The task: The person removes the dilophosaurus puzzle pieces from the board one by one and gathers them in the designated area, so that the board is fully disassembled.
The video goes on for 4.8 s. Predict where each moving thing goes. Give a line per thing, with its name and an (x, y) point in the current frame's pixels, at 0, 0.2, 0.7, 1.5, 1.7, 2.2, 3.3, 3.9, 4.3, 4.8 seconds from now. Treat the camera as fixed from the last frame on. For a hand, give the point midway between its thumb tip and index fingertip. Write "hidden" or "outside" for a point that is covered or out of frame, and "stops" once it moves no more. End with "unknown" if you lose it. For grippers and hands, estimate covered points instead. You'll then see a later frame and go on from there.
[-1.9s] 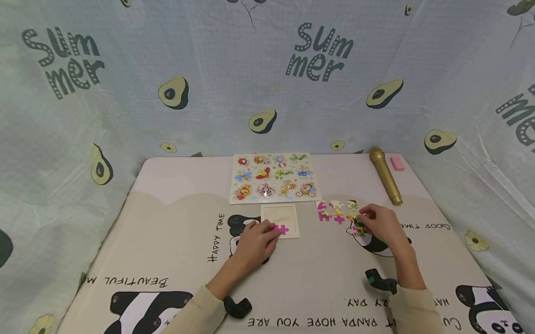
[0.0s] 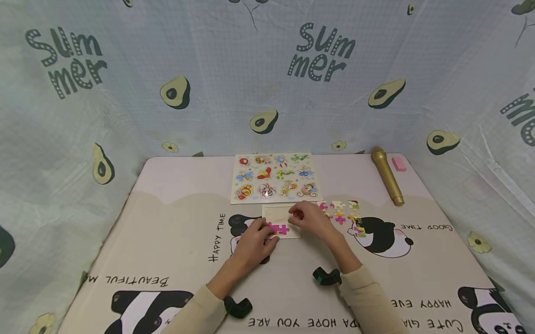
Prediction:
pink jigsaw puzzle piece: (283, 230) (283, 230) (282, 231) (282, 229) (281, 228) (289, 218) (315, 212) (333, 217) (337, 223) (341, 228)
right hand: (286, 218) (282, 222) (279, 230) (279, 227) (279, 224) (288, 217) (317, 212) (334, 214) (340, 220) (343, 225)

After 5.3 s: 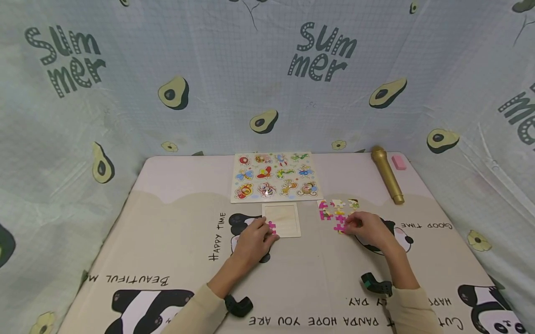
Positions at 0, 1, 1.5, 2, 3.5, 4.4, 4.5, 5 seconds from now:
right hand: (342, 227) (330, 214) (303, 208) (284, 214) (271, 227) (268, 223) (268, 223) (273, 218)

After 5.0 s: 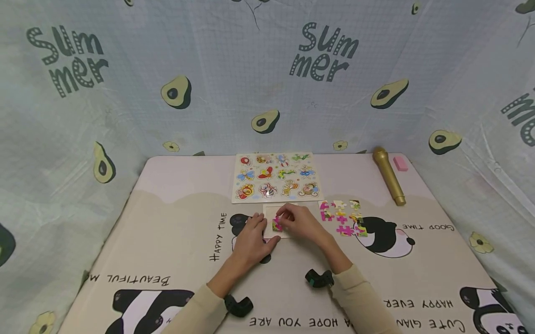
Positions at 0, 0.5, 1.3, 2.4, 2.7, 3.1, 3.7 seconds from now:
pink and green corner puzzle piece: (278, 225) (289, 223) (318, 216) (328, 228) stops
right hand: (275, 219) (286, 217) (317, 211) (326, 225) (325, 226) (324, 230) unknown

